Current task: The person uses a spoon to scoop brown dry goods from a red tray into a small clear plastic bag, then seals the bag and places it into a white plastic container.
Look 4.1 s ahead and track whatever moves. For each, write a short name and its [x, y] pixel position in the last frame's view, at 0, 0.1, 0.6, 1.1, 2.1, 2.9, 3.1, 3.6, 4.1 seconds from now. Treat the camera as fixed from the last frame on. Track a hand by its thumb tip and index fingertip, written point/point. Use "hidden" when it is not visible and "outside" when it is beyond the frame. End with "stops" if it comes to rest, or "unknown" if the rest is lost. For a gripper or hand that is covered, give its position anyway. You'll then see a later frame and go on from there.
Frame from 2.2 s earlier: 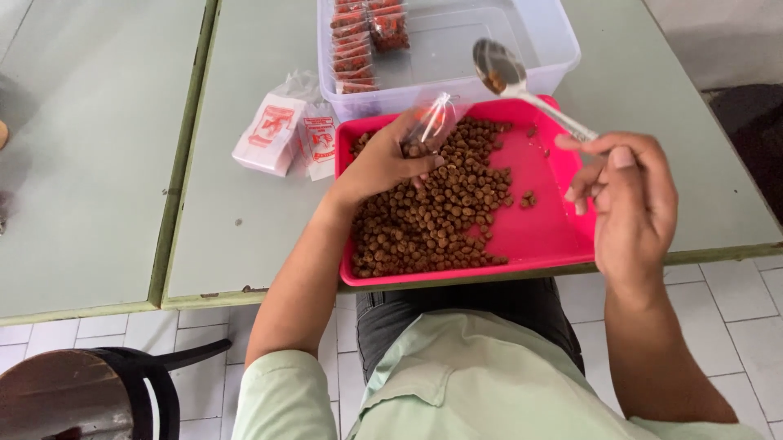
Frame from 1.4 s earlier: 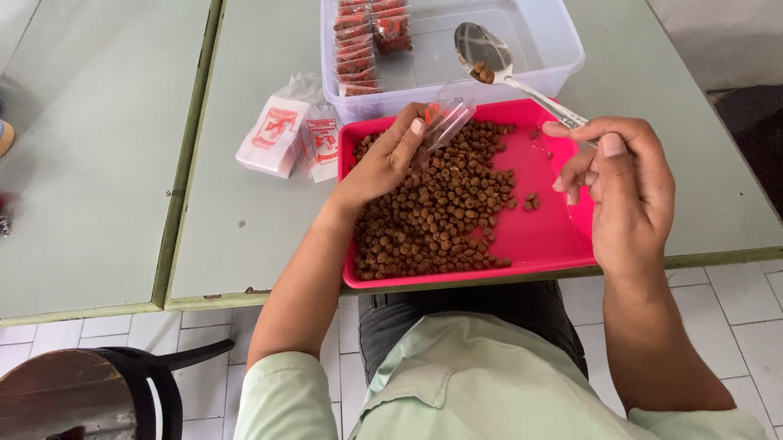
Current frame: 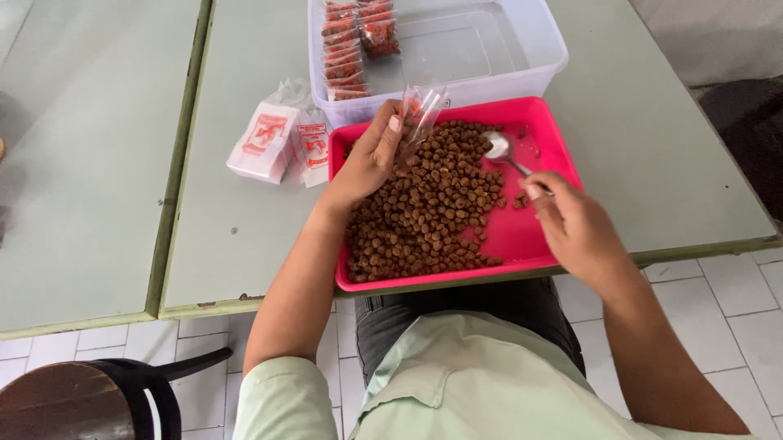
metal spoon: [516, 165] [505, 169] [500, 149] [495, 153] [490, 155] [479, 75] [471, 76] [516, 69] [542, 161]
small clear plastic bag with orange print: [417, 120] [418, 120] [416, 118] [416, 118] [417, 118] [419, 125] [416, 126] [411, 126] [368, 94]
left hand: [393, 118]/[418, 127] [395, 117]/[418, 128] [393, 117]/[418, 128] [393, 117]/[419, 125] [396, 117]/[418, 125] [398, 122]/[414, 135] [393, 114]/[411, 142] [381, 115]/[418, 119] [358, 93]/[395, 100]
right hand: [534, 196]/[528, 186] [524, 192]/[515, 187] [569, 174]/[543, 174] [567, 176]/[542, 180] [563, 181]/[538, 184] [567, 115]/[538, 124] [555, 125]/[525, 128] [594, 128]/[568, 123] [574, 179]/[556, 181]

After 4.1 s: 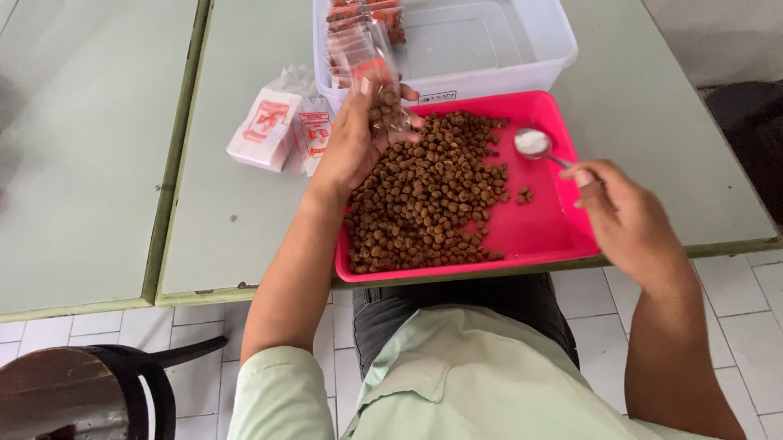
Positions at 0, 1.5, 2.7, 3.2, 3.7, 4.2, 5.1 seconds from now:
metal spoon: [551, 156] [507, 151] [490, 80] [495, 78] [488, 76] [497, 71] [555, 167]
small clear plastic bag with orange print: [377, 83] [383, 86] [420, 119] [427, 117] [430, 117] [426, 120] [392, 92]
left hand: [367, 81]/[404, 89] [412, 113]/[401, 90] [442, 146]/[412, 127] [413, 112]/[411, 124] [414, 115]/[426, 122] [405, 108]/[432, 122] [367, 81]/[409, 57]
right hand: [583, 175]/[563, 178] [563, 188]/[539, 189] [583, 141]/[546, 141] [589, 135]/[550, 138] [564, 150]/[532, 143] [571, 155]/[546, 141] [603, 190]/[587, 191]

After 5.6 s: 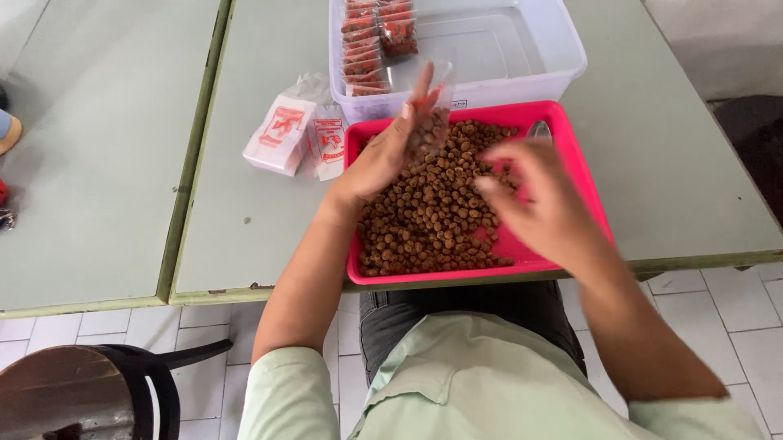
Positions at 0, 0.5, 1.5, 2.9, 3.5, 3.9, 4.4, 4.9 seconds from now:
metal spoon: [542, 137] [542, 137] [542, 137] [542, 137] [540, 171] [523, 177] [524, 182] [538, 170]
small clear plastic bag with orange print: [428, 116] [452, 101] [445, 93] [435, 114] [429, 106] stops
left hand: [410, 108]/[427, 65] [415, 116]/[415, 61] [441, 130]/[436, 106] [447, 138]/[439, 121] [441, 134]/[434, 110] stops
right hand: [487, 182]/[492, 160] [446, 134]/[439, 103] [446, 136]/[445, 102] [550, 181]/[558, 159] [541, 217]/[545, 201] [541, 217]/[549, 199] [535, 217]/[549, 214] [551, 201]/[565, 189]

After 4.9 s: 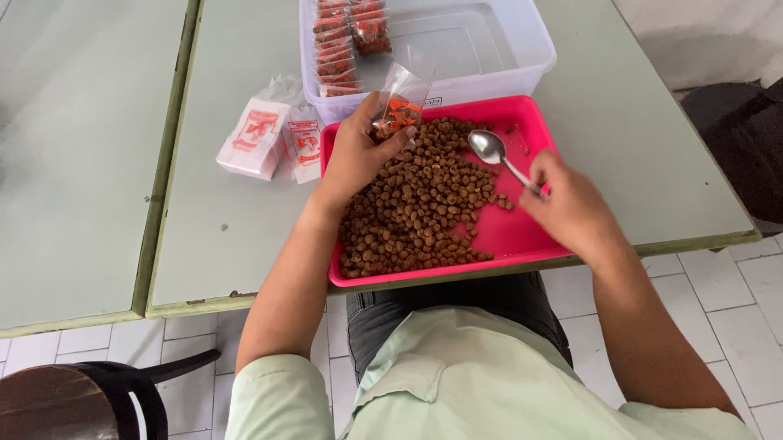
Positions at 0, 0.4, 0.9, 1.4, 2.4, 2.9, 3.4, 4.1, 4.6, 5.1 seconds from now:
metal spoon: [509, 165] [546, 144] [530, 143] [497, 147] [500, 143] [501, 137] [510, 129] hidden [548, 136] [579, 145]
small clear plastic bag with orange print: [401, 104] [401, 105] [402, 105] [399, 103] [399, 104] [400, 104] [406, 116] [424, 125] [385, 97] [377, 93]
left hand: [413, 133]/[406, 110] [412, 131]/[403, 122] [413, 130]/[404, 121] [411, 134]/[403, 110] [414, 131]/[403, 111] [412, 133]/[404, 108] [415, 142]/[411, 114] [428, 162]/[430, 146] [403, 118]/[405, 106] [393, 116]/[390, 103]
right hand: [525, 195]/[538, 183] [592, 134]/[607, 132] [567, 135]/[576, 137] [559, 149]/[536, 155] [578, 145]/[552, 152] [577, 146]/[551, 152] [588, 140]/[562, 147] [608, 120]/[576, 120] [591, 160]/[567, 164] [570, 164]/[552, 171]

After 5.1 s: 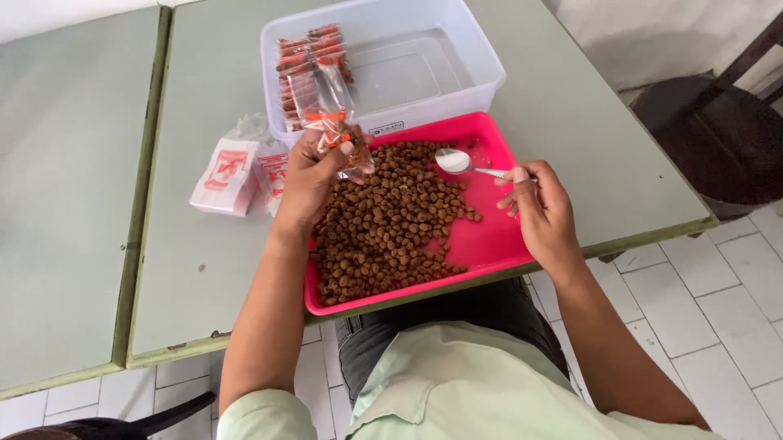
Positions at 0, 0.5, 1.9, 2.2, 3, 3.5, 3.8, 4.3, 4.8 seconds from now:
metal spoon: [483, 170] [489, 170] [501, 159] [500, 156] [492, 151] [479, 165] [471, 172] [481, 159] [489, 165]
right hand: [521, 174]/[507, 181] [521, 175]/[514, 174] [530, 174]/[521, 170] [526, 175]/[518, 170] [520, 180]/[503, 171] [510, 181]/[495, 179] [509, 182]/[495, 183] [534, 173]/[519, 174] [529, 175]/[516, 176]

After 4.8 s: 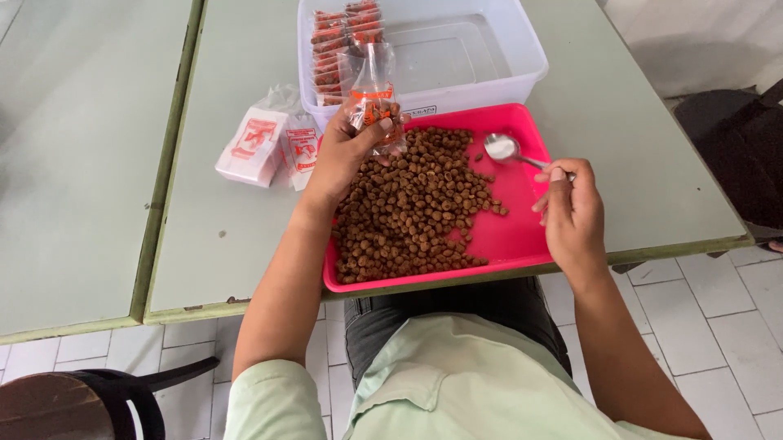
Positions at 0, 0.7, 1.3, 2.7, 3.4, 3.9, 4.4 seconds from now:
metal spoon: [524, 159] [516, 155] [516, 148] [510, 149] [519, 178] [521, 195] [495, 185]
small clear plastic bag with orange print: [374, 103] [378, 103] [383, 108] [377, 107] [379, 108] [384, 114] [386, 114]
left hand: [390, 124]/[386, 108] [393, 126]/[391, 110] [400, 132]/[396, 115] [379, 117]/[399, 110] [362, 105]/[400, 98] [371, 108]/[409, 109] [372, 107]/[410, 112]
right hand: [564, 174]/[550, 174] [581, 169]/[564, 170] [579, 170]/[564, 171] [556, 166]/[547, 163] [561, 209]/[555, 206] [572, 230]/[565, 229] [579, 228]/[572, 169]

